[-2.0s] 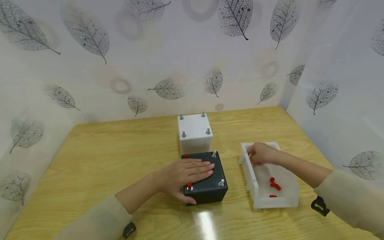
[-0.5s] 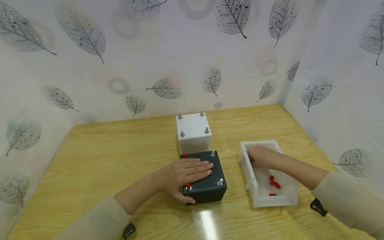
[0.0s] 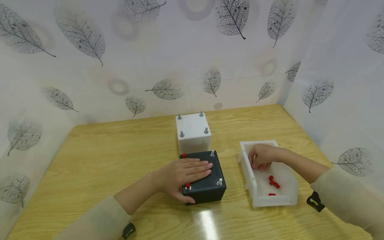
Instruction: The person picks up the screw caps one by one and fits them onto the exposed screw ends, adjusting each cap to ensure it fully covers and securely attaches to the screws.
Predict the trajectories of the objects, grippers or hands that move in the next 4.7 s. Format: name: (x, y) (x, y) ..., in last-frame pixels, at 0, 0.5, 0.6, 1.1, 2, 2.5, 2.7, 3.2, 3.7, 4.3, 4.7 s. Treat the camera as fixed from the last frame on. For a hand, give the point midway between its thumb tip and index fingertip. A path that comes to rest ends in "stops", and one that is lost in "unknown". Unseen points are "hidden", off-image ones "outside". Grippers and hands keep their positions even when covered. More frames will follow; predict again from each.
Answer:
red screw cap: hidden (255, 170) (256, 169) (254, 165) (244, 156) (231, 152) (227, 151) (218, 149) (213, 150) stops
right hand: (254, 167) (256, 170) (256, 169) (254, 165) (245, 155) (231, 151) (228, 149) (219, 148) (213, 149) (211, 150) (211, 152)

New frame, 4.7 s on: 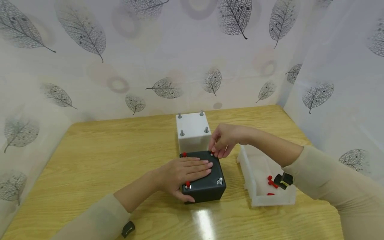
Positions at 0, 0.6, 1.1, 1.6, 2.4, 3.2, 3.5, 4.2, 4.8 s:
right hand: (212, 151) (213, 151) (218, 150) (228, 151) (245, 154) (252, 162) (251, 165) (245, 164) (247, 167)

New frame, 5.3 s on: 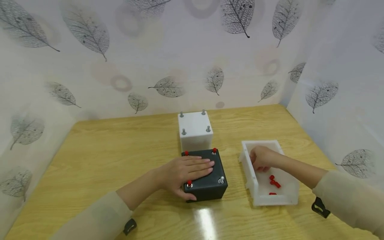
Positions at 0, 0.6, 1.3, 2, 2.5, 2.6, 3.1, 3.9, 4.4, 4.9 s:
red screw cap: hidden hidden hidden (255, 166) (259, 168) (260, 168) (258, 167) (245, 162) (240, 166) (231, 170)
right hand: (253, 167) (253, 168) (251, 167) (255, 165) (260, 168) (260, 168) (257, 166) (245, 162) (240, 165) (231, 169)

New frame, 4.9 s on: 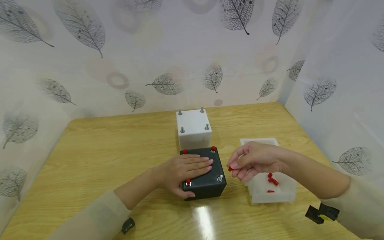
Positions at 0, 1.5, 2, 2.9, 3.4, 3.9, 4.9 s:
red screw cap: (230, 169) (221, 176) stops
right hand: (230, 168) (221, 175) (220, 177) (224, 172) (224, 168) (222, 165) (219, 159)

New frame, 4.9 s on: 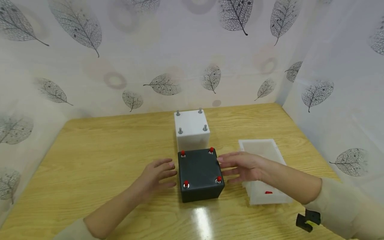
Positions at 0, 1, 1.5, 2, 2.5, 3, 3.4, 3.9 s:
black box with corner screws: (201, 175) (201, 175) (201, 174) (200, 175) (194, 177) (187, 178) (179, 178) (171, 178)
red screw cap: (212, 149) (212, 149) (212, 150) (210, 150) (205, 151) (199, 152) (192, 152) (184, 152)
red screw cap: (219, 179) (219, 178) (219, 178) (218, 179) (211, 181) (205, 181) (197, 182) (187, 181)
left hand: (172, 162) (180, 167) (180, 167) (179, 167) (172, 169) (167, 170) (160, 170) (152, 170)
right hand: (217, 160) (213, 162) (213, 162) (212, 162) (205, 164) (199, 166) (193, 165) (185, 165)

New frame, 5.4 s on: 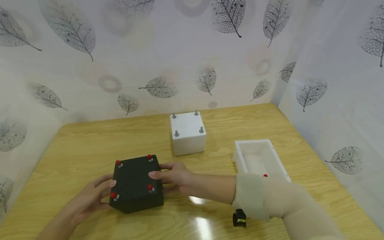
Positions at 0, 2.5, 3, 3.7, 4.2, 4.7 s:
black box with corner screws: (137, 183) (92, 183) (94, 175) (98, 162) (98, 155) (99, 149)
red screw cap: (149, 157) (105, 155) (107, 147) (109, 136) (109, 129) (109, 125)
red screw cap: (150, 187) (100, 185) (102, 175) (105, 161) (104, 152) (104, 147)
right hand: (152, 171) (108, 169) (109, 162) (112, 149) (111, 141) (111, 137)

